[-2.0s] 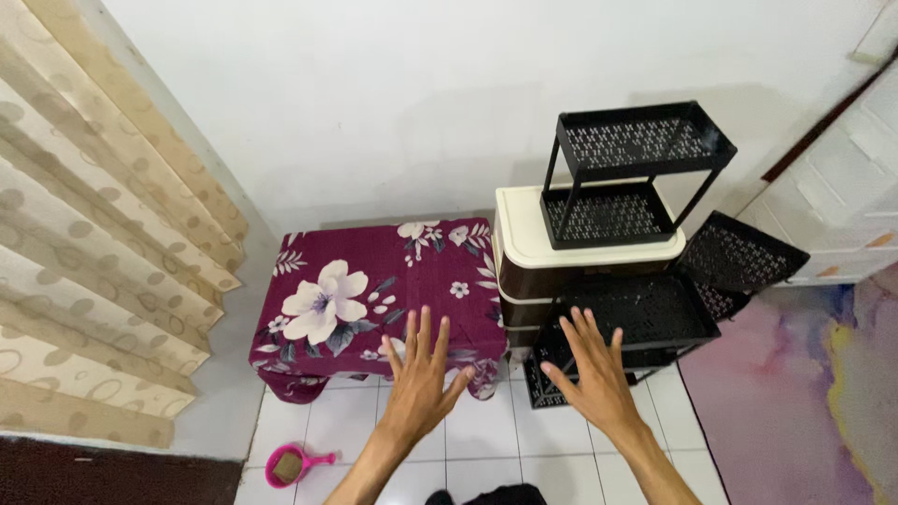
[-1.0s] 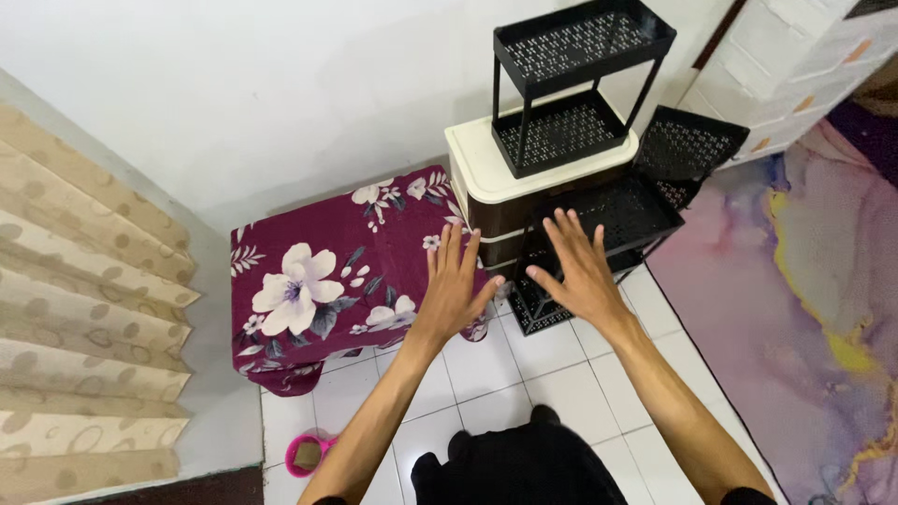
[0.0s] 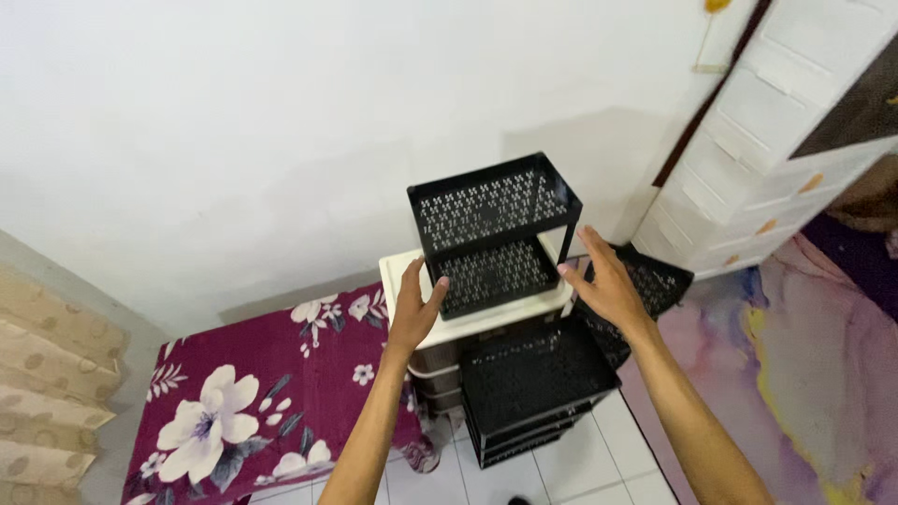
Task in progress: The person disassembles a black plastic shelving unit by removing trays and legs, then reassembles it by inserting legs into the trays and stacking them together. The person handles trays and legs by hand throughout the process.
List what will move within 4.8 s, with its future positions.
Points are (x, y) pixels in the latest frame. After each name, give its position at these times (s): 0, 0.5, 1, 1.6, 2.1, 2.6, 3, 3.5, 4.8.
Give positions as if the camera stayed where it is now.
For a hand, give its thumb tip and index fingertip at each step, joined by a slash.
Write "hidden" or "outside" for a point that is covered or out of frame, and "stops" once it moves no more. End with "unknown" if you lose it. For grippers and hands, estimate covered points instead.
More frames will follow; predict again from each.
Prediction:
black perforated plastic tray: (492, 208) (492, 208) (486, 217) (468, 218) (294, 255) (145, 329) (144, 346) (122, 373) (149, 333)
black plastic tray with four legs: (491, 275) (491, 275) (489, 285) (476, 291) (370, 318) (297, 359) (325, 370) (326, 376) (326, 302)
left hand: (443, 281)/(422, 258) (429, 254)/(408, 250) (431, 246)/(413, 241) (402, 264)/(387, 251) (195, 354)/(199, 331) (43, 455)/(57, 428) (72, 449)/(87, 431) (107, 345)/(128, 338) (136, 351)/(141, 347)
right hand: (562, 268)/(583, 230) (570, 214)/(586, 200) (561, 213)/(562, 215) (551, 221)/(552, 212) (384, 244)/(388, 223) (191, 326)/(207, 302) (141, 350)/(167, 354) (141, 349)/(156, 341) (171, 272)/(183, 265)

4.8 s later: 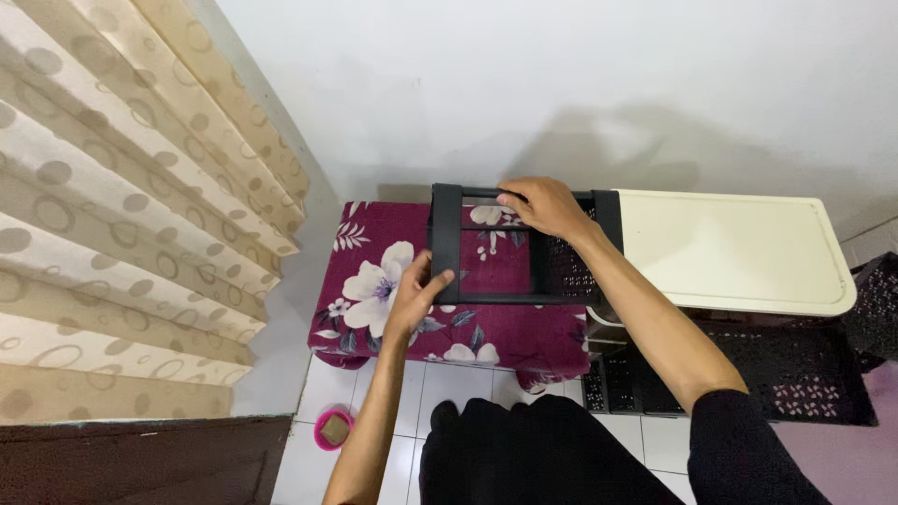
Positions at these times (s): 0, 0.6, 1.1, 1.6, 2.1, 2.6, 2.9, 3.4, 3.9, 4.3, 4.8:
black perforated plastic tray: (443, 250) (444, 271) (454, 274) (453, 276) (454, 276) (442, 262) (445, 250) (441, 274) (443, 263) stops
black plastic tray with four legs: (575, 255) (599, 269) (598, 267) (594, 270) (589, 276) (563, 260) (563, 255) (570, 288) (576, 280) (585, 276) (592, 281)
left hand: (450, 275)/(447, 269) (469, 247)/(443, 200) (477, 253)/(453, 206) (475, 254)/(451, 210) (474, 253)/(451, 209) (462, 233)/(435, 196) (464, 213)/(440, 182) (446, 202)/(442, 187) (452, 256)/(455, 241) (455, 257)/(455, 243) (455, 248)/(455, 236)
right hand: (499, 200)/(501, 190) (506, 227)/(512, 212) (477, 235)/(481, 223) (470, 238)/(480, 221) (472, 239)/(495, 230) (488, 302)/(497, 265) (465, 312)/(471, 290) (465, 274)/(473, 258) (476, 261)/(480, 258) (473, 264)/(478, 253) (465, 259)/(483, 254)

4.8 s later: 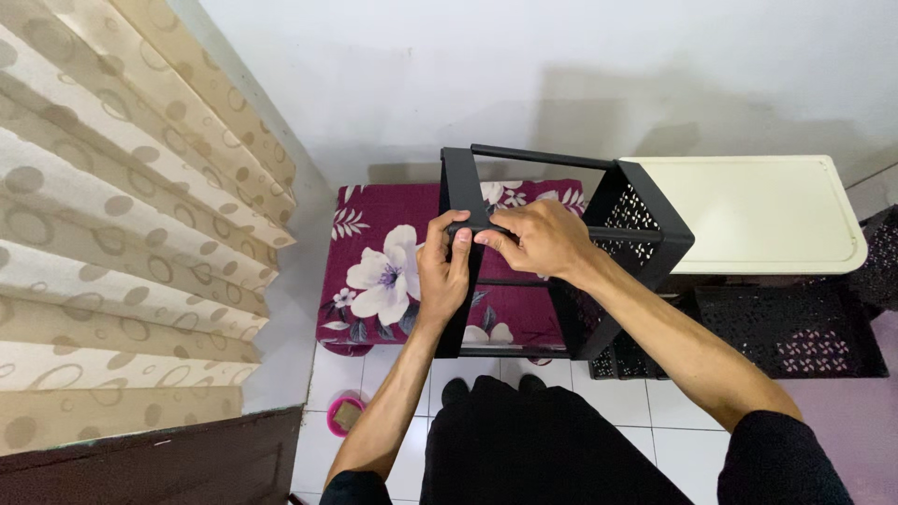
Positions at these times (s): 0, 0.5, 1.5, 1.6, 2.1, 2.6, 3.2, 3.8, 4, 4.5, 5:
black perforated plastic tray: (460, 250) (461, 248) (457, 237) (456, 237) (457, 245) (459, 248) (442, 254) (436, 211) (444, 220) (456, 262) (452, 264)
black plastic tray with four legs: (619, 257) (616, 266) (600, 277) (601, 277) (622, 278) (620, 269) (602, 239) (576, 218) (588, 242) (598, 300) (581, 273)
left hand: (466, 230)/(465, 216) (465, 222)/(464, 208) (489, 242)/(449, 194) (485, 249)/(454, 192) (474, 229)/(460, 188) (474, 224)/(458, 186) (444, 171)/(426, 139) (425, 128)/(405, 96) (444, 148)/(440, 123) (470, 207)/(475, 190) (451, 211)/(454, 199)
right hand: (479, 240)/(497, 233) (485, 235)/(491, 225) (502, 225)/(509, 235) (500, 232)/(511, 241) (492, 234)/(498, 221) (494, 227)/(518, 212) (491, 283)/(507, 231) (487, 317)/(491, 299) (493, 281)/(499, 260) (507, 226)/(518, 230) (484, 218)/(493, 222)

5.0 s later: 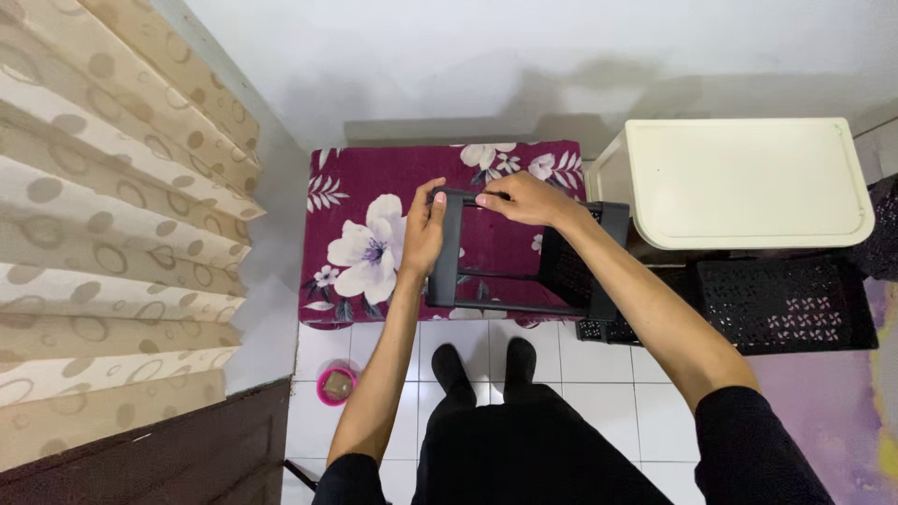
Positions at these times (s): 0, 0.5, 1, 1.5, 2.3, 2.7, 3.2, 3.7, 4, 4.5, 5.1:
black perforated plastic tray: (443, 252) (443, 249) (439, 247) (445, 249) (438, 228) (434, 224) (434, 222) (430, 213) (436, 218) (438, 240) (446, 222)
black plastic tray with four legs: (584, 262) (568, 247) (573, 241) (571, 234) (559, 214) (555, 209) (556, 214) (559, 218) (568, 238) (577, 267) (588, 199)
left hand: (442, 194)/(444, 180) (438, 200)/(443, 189) (437, 200)/(442, 191) (436, 199)/(436, 190) (436, 222)/(425, 203) (435, 248)/(437, 256) (434, 245)/(434, 249) (434, 218)/(438, 226) (460, 240)/(422, 193) (460, 236)/(443, 203) (450, 204)/(445, 219)
right hand: (478, 201)/(488, 204) (470, 207)/(479, 208) (459, 208)/(463, 199) (453, 214)/(480, 200) (466, 272)/(467, 256) (452, 263)/(456, 255) (449, 266)/(458, 256) (454, 241)/(463, 237) (464, 227)/(473, 226) (454, 228)/(474, 227) (466, 250)/(483, 242)

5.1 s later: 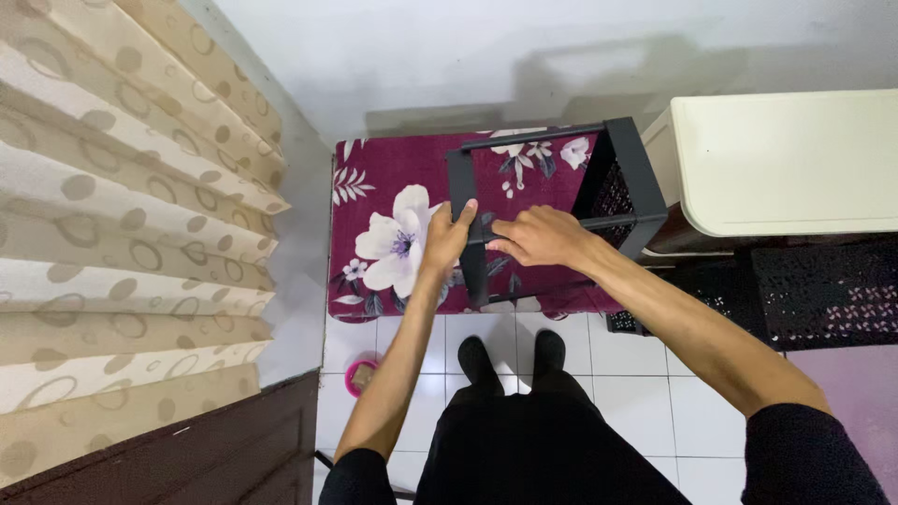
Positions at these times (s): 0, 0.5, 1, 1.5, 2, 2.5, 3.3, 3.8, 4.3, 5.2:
black perforated plastic tray: (467, 222) (467, 210) (464, 195) (459, 221) (453, 241) (453, 237) (453, 235) (454, 234) (451, 213) (427, 215)
black plastic tray with four legs: (617, 196) (614, 192) (611, 191) (586, 264) (589, 296) (587, 288) (581, 282) (586, 276) (578, 234) (551, 212)
left hand: (472, 203)/(466, 218) (478, 201)/(465, 217) (476, 194)/(469, 204) (499, 225)/(468, 193) (485, 229)/(462, 174) (483, 227)/(461, 172) (485, 226)/(465, 171) (486, 221)/(462, 170) (503, 233)/(485, 219) (471, 249)/(450, 250)
right hand: (490, 251)/(507, 242) (490, 251)/(511, 247) (487, 249)/(512, 235) (504, 205)/(511, 203) (494, 203)/(506, 204) (492, 216)/(505, 204) (490, 216)/(512, 206) (489, 213)/(513, 199) (512, 227)/(527, 220) (557, 237)/(562, 225)

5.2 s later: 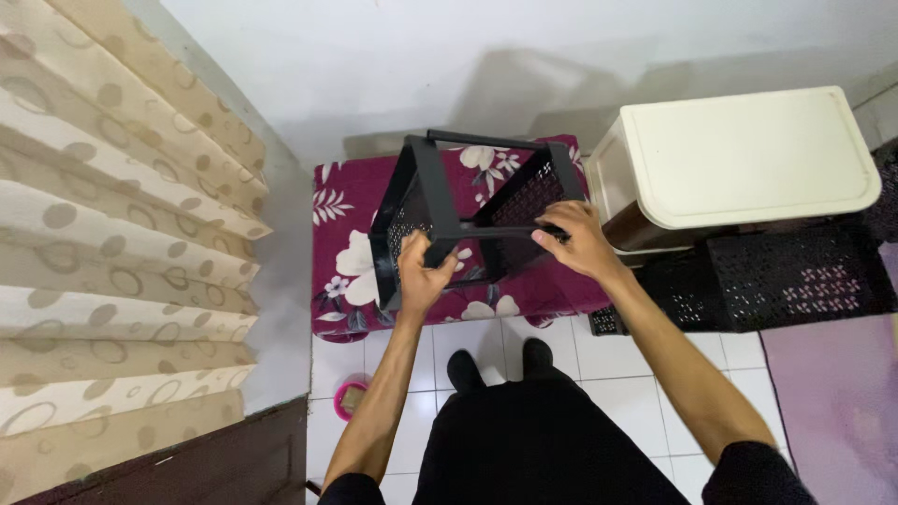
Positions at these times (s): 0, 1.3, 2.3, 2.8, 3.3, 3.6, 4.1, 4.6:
black perforated plastic tray: (411, 222) (462, 235) (461, 225) (409, 199) (387, 185) (394, 181) (399, 204) (407, 191)
black plastic tray with four legs: (530, 210) (637, 251) (630, 225) (604, 229) (531, 246) (528, 234) (516, 237) (514, 244)
left hand: (456, 252)/(436, 254) (461, 218)/(466, 231) (473, 205)/(470, 217) (407, 190)/(413, 202) (415, 197)/(408, 204) (417, 201)/(411, 208) (426, 227)/(415, 232) (455, 259)/(444, 262)
right hand: (538, 235)/(542, 223) (490, 241)/(511, 266) (481, 253)/(520, 248) (494, 246)/(525, 242) (538, 188)/(553, 177) (557, 189)/(571, 188) (582, 228)/(587, 229) (587, 244)/(592, 248)

